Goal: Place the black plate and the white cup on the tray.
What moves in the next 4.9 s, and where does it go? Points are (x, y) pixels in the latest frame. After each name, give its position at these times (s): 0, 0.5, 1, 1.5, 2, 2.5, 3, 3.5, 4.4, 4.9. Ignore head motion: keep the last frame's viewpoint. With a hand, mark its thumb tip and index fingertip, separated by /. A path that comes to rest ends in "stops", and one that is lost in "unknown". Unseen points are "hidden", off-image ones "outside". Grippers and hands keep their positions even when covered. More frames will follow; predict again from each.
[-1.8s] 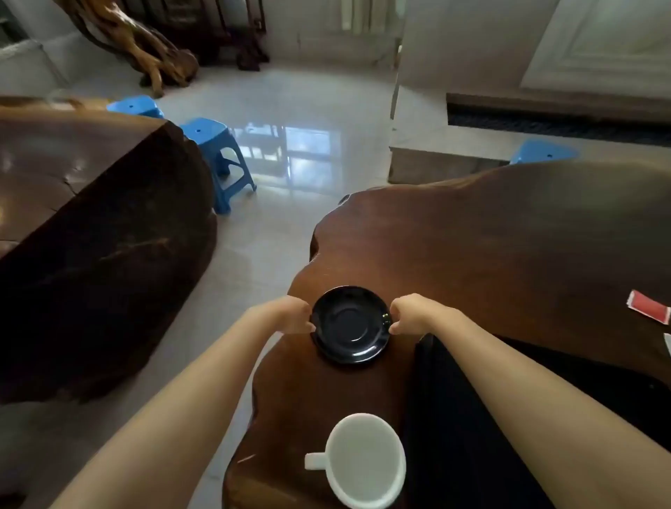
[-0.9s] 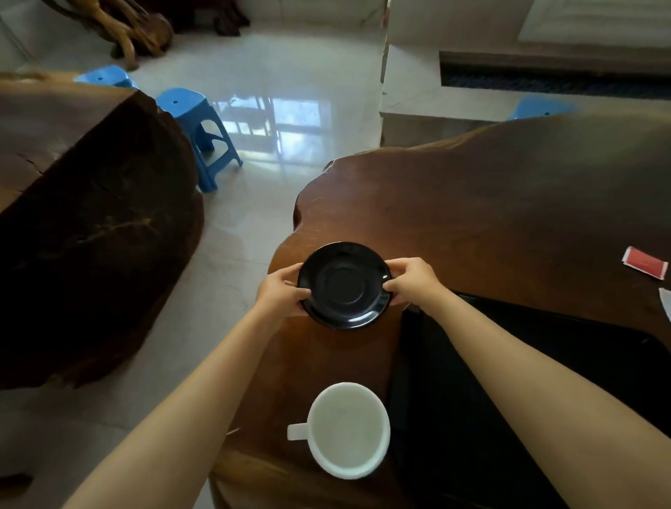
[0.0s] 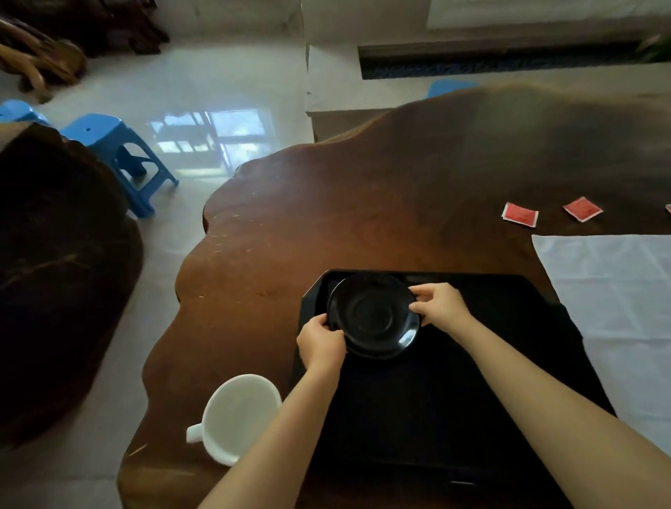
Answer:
white cup: (241, 418) (241, 418) (241, 418) (241, 418) (249, 414) (248, 393) (352, 321) (385, 294) (376, 301) (375, 303)
left hand: (339, 335)/(345, 320) (336, 333)/(338, 337) (305, 331)/(300, 319) (194, 428)/(196, 379) (212, 430)/(228, 417) (216, 407)/(228, 388) (311, 329)/(321, 310) (330, 290)/(349, 283) (331, 309)/(340, 291) (342, 300)/(332, 279)
right hand: (413, 308)/(407, 292) (410, 304)/(406, 288) (397, 325)/(402, 279) (317, 429)/(310, 352) (275, 440)/(282, 370) (264, 431)/(275, 360) (359, 367)/(368, 298) (391, 330)/(398, 278) (387, 336)/(394, 288) (451, 338)/(464, 300)

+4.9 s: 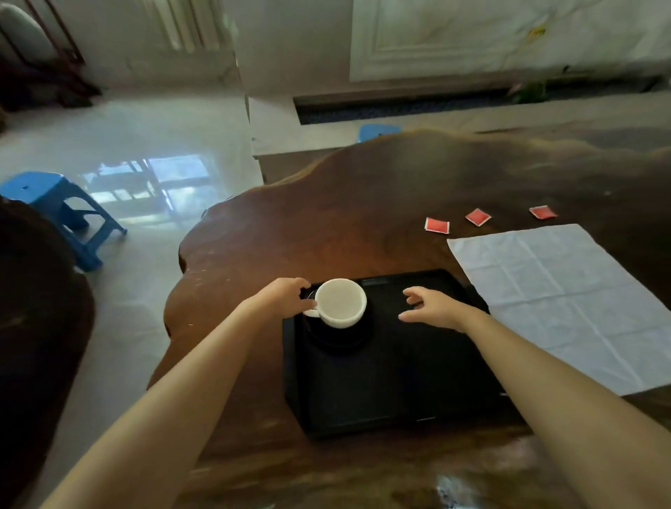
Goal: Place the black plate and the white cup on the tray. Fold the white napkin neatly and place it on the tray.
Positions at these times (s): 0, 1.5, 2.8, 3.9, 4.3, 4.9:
white cloth napkin: (558, 299) (558, 299) (568, 293) (530, 316) (534, 319) (559, 301)
left hand: (316, 301)/(305, 288) (597, 408)/(555, 364) (594, 348)/(599, 346) (483, 285)/(473, 273) (519, 296)/(502, 278) (534, 278)/(509, 261)
right hand: (397, 316)/(403, 290) (617, 401)/(596, 354) outside (592, 247)/(588, 238) (525, 291)/(509, 275) (582, 266)/(572, 248)

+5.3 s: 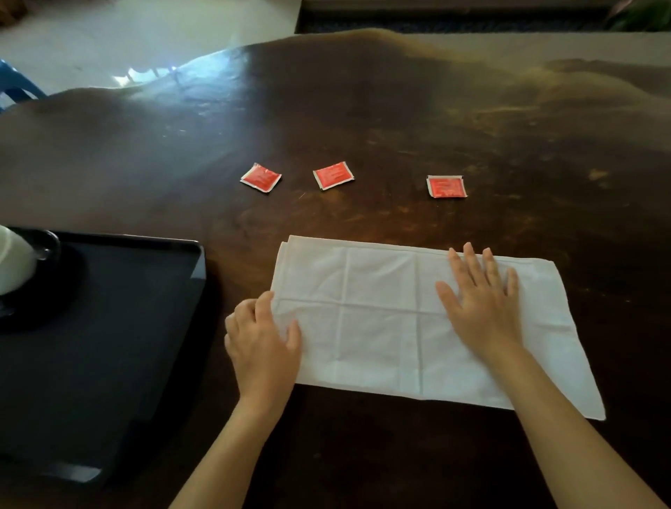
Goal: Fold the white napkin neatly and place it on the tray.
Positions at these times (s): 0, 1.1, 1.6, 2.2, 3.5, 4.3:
white cloth napkin: (417, 320) (397, 337) (386, 343) (387, 351) (376, 332) (376, 340)
left hand: (294, 320)/(271, 295) (238, 385)/(232, 379) (232, 409)/(226, 380) (285, 385)/(242, 343) (323, 290)/(309, 255) (221, 418)/(266, 378)
right hand: (441, 281)/(453, 248) (385, 323)/(399, 282) (371, 343)/(384, 295) (393, 352)/(412, 306) (481, 305)/(502, 274) (510, 432)/(468, 387)

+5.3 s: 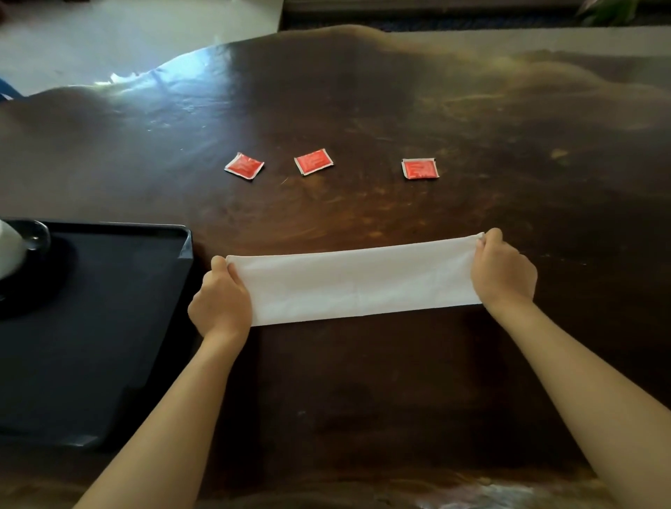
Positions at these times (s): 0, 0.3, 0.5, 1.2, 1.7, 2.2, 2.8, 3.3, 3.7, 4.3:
white cloth napkin: (354, 281) (358, 283) (357, 281) (353, 280) (353, 280) (353, 280) (366, 283) (365, 289) outside hidden
left hand: (226, 263)/(220, 273) (230, 266)/(224, 270) (233, 268)/(217, 265) (303, 275)/(285, 244) (383, 255)/(372, 224) (284, 271)/(265, 242) (276, 272)/(257, 243) (339, 235)/(327, 194) outside outside
right hand: (484, 237)/(489, 245) (477, 246)/(488, 254) (478, 248)/(491, 247) (377, 273)/(381, 240) (433, 265)/(442, 234) (436, 265)/(442, 236) (478, 279)/(506, 265) (475, 232)/(477, 226) outside outside

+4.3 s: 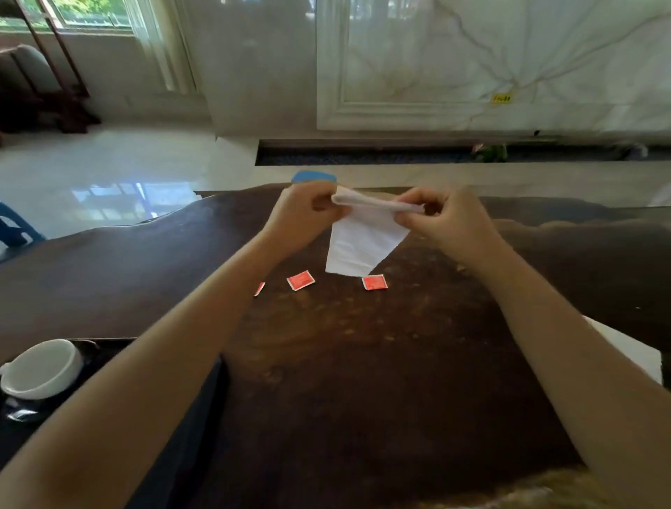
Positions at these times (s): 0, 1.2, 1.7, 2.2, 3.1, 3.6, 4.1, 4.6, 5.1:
white cloth napkin: (365, 233) (334, 411) (333, 406) (334, 409) (335, 433) (334, 435) (336, 434) stops
left hand: (344, 211)/(343, 206) (321, 439)/(323, 428) (333, 461)/(327, 431) (335, 463)/(327, 430) (332, 459)/(317, 429) (328, 448)/(319, 415) (338, 434)/(321, 411) (338, 439)/(323, 412) (339, 440)/(326, 415)
right hand: (394, 215)/(389, 207) (355, 435)/(354, 432) (341, 469)/(342, 429) (336, 344)/(351, 339) (349, 417)/(334, 399) (341, 434)/(332, 407) (338, 403)/(335, 371) (318, 399)/(305, 376) (343, 400)/(335, 371)

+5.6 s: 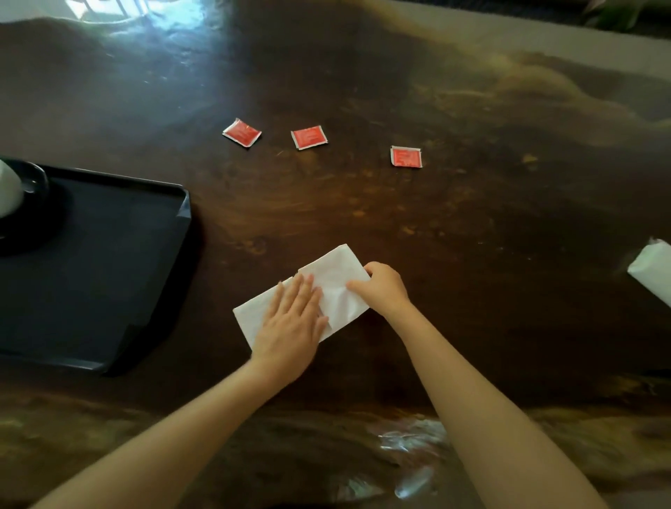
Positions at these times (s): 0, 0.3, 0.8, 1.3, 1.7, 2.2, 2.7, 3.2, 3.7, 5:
white cloth napkin: (306, 302) (312, 296) (278, 313) (274, 316) (274, 316) (280, 319) (266, 335) (252, 346) (263, 347) (277, 370)
left hand: (323, 313)/(318, 283) (331, 316)/(321, 276) (262, 326)/(240, 292) (247, 329)/(229, 304) (240, 325)/(235, 308) (250, 329)/(235, 305) (242, 308)/(241, 292) (235, 326)/(232, 310) (254, 337)/(243, 332) (255, 327)/(256, 330)
right hand: (351, 282)/(357, 281) (344, 281)/(348, 273) (292, 329)/(286, 292) (272, 353)/(258, 316) (252, 372)/(256, 318) (291, 291)/(299, 283) (272, 314)/(277, 291) (277, 328)/(275, 314) (297, 348)/(297, 336) (282, 316)/(287, 332)

